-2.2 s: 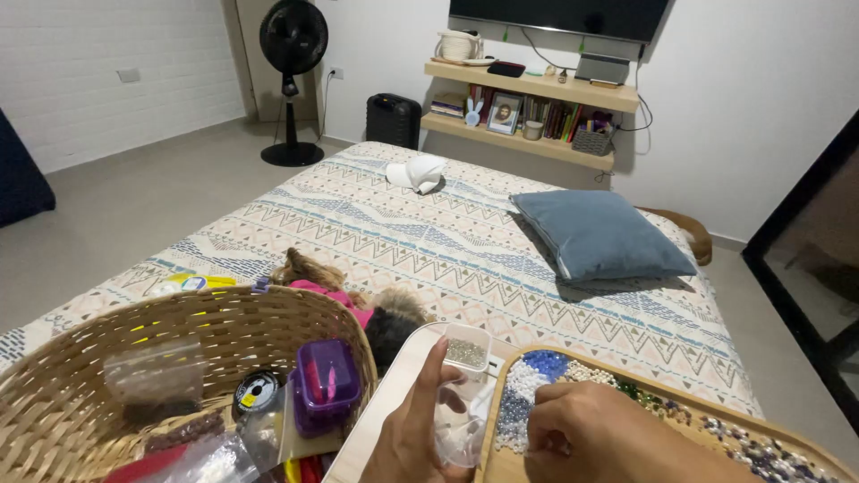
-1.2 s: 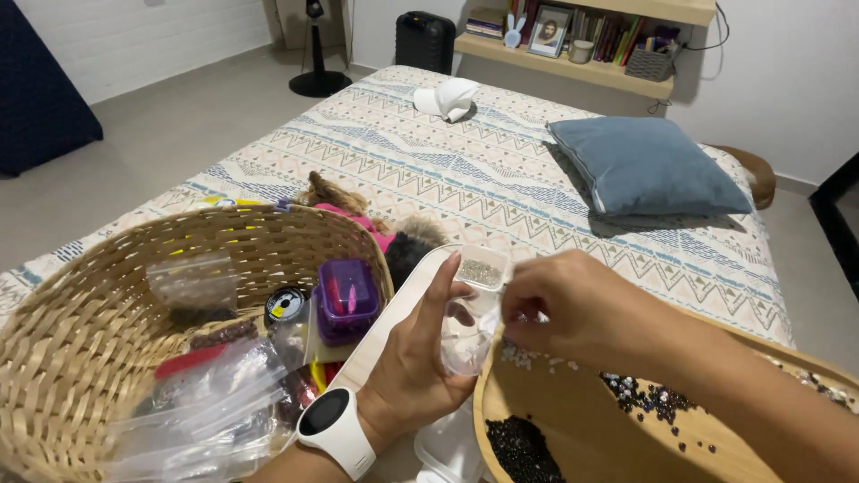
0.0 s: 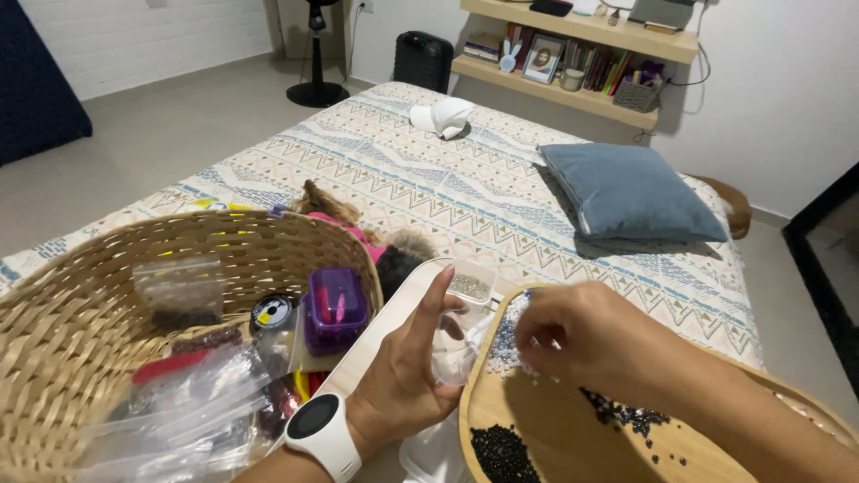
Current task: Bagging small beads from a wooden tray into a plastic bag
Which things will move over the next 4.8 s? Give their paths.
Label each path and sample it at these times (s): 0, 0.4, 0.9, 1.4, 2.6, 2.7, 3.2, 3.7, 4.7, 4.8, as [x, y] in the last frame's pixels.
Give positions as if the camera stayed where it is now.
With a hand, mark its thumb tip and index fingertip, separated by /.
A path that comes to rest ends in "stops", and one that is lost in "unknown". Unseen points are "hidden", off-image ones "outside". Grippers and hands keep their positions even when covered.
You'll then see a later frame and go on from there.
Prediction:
right hand: [533, 349]/[525, 361] [538, 382]/[540, 387] [538, 373]/[534, 378] [540, 370]/[531, 382] [521, 357]/[514, 361] [491, 337]/[482, 342] [508, 369]/[505, 375] [506, 360]/[510, 362] [479, 336]/[469, 342] [482, 342]/[470, 345]

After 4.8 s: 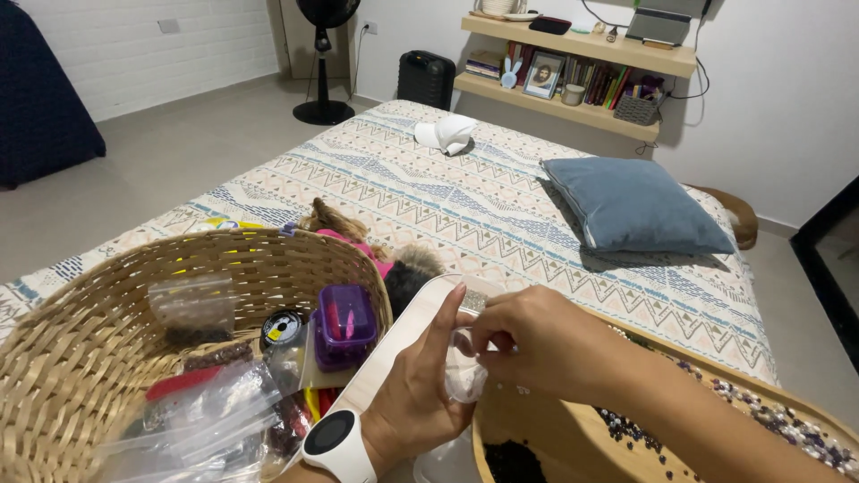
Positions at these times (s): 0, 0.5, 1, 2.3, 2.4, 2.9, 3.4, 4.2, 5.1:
right hand: [491, 357]/[480, 361] [507, 386]/[516, 394] [536, 389]/[532, 397] [532, 384]/[527, 391] [533, 386]/[536, 392] [542, 370]/[549, 377] [471, 339]/[466, 342] [530, 388]/[534, 396] [513, 395]/[512, 397]

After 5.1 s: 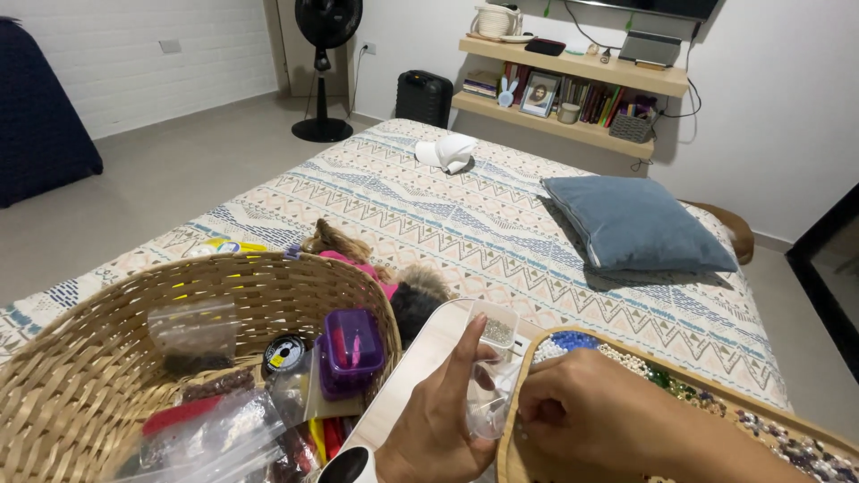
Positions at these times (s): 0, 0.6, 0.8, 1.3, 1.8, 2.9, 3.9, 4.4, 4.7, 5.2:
left hand: [491, 436]/[476, 320] [504, 431]/[479, 318] [504, 430]/[479, 317] [493, 432]/[480, 319] [514, 434]/[482, 317] [499, 434]/[481, 316] [509, 425]/[477, 315] [512, 432]/[480, 314] [519, 433]/[479, 315] [511, 431]/[478, 315]
right hand: [534, 431]/[533, 433] [537, 432]/[531, 440] [536, 431]/[532, 440] [530, 411]/[525, 417] [533, 431]/[534, 439] [538, 424]/[560, 432] [528, 409]/[534, 421] [570, 481]/outside outside outside

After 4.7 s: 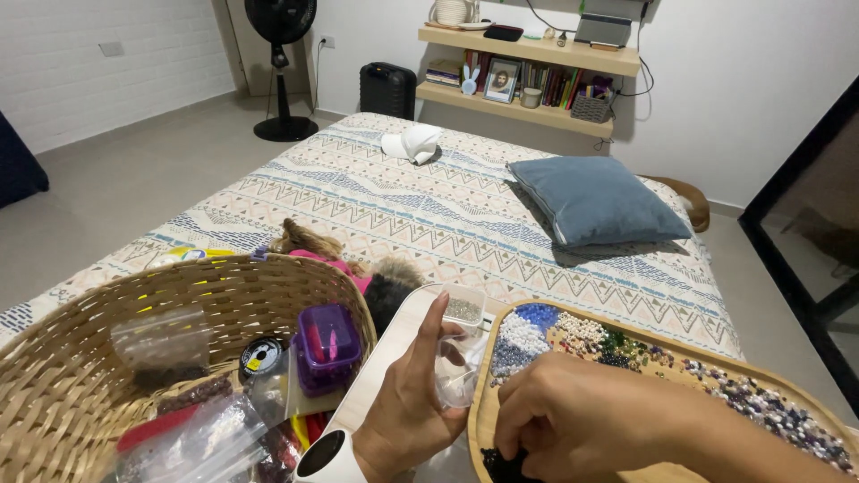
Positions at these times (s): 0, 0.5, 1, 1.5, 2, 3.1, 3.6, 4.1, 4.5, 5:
left hand: [487, 404]/[442, 297] [480, 404]/[441, 297] [484, 403]/[441, 296] [485, 406]/[442, 297] [469, 409]/[434, 294] [452, 408]/[438, 298] [463, 406]/[437, 298] [466, 405]/[436, 298] [458, 408]/[439, 297] [478, 397]/[436, 294]
right hand: [541, 462]/[508, 472] [559, 455]/[545, 471] [530, 460]/[524, 480] [547, 467]/[540, 475] [547, 374]/[541, 383] [509, 386]/[515, 392] [521, 373]/[508, 373] [512, 378]/[502, 383] [502, 386]/[503, 389] [464, 353]/[458, 367]

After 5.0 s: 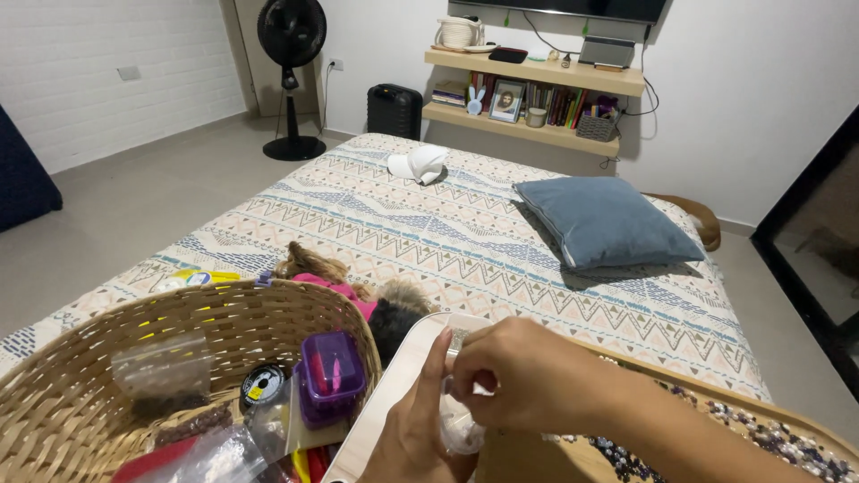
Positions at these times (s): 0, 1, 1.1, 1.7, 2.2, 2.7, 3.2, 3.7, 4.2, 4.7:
small clear plastic bag: [460, 423] [463, 416] [463, 415] [464, 416] [461, 415] [462, 414] [462, 416] [459, 420] [470, 400] [469, 395]
left hand: [484, 440]/[440, 329] [484, 447]/[441, 333] [482, 447]/[440, 333] [470, 452]/[442, 332] [467, 451]/[441, 334] [478, 454]/[442, 334] [485, 451]/[441, 336] [490, 443]/[439, 335] [473, 441]/[464, 317] [496, 430]/[455, 318]
right hand: [470, 395]/[464, 411] [533, 424]/[529, 430] [526, 420]/[525, 431] [535, 425]/[531, 432] [586, 451]/[599, 462] [560, 452]/[578, 470] [533, 459]/[533, 457] [473, 397]/[474, 409] [581, 446]/[587, 451] [576, 440]/[573, 449]

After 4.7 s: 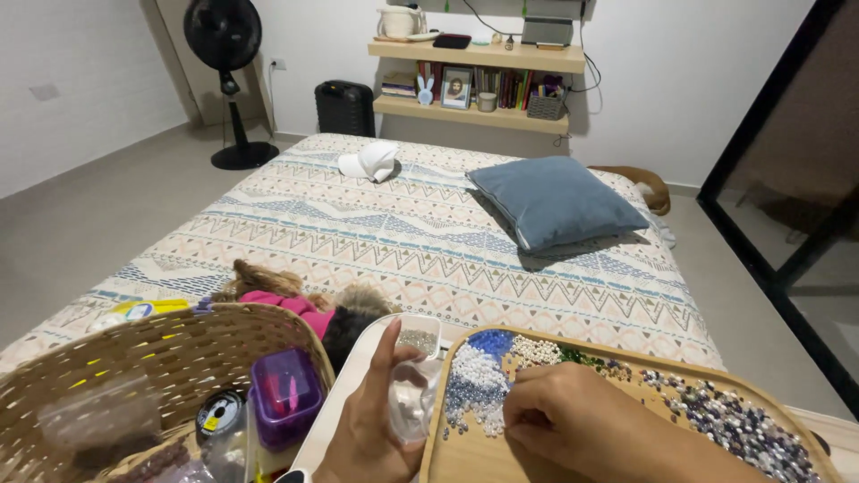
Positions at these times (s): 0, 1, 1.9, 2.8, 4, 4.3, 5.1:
small clear plastic bag: [411, 400] [412, 396] [393, 375] [406, 412] [415, 397] [419, 405] [421, 407]
left hand: [442, 429]/[390, 325] [430, 426]/[393, 322] [393, 417]/[357, 280] [443, 446]/[374, 314] [442, 417]/[379, 313] [442, 421]/[382, 325] [427, 417]/[386, 329]
right hand: [519, 428]/[516, 438] [470, 362]/[482, 374] [505, 409]/[501, 420] [582, 453]/[591, 453] unknown

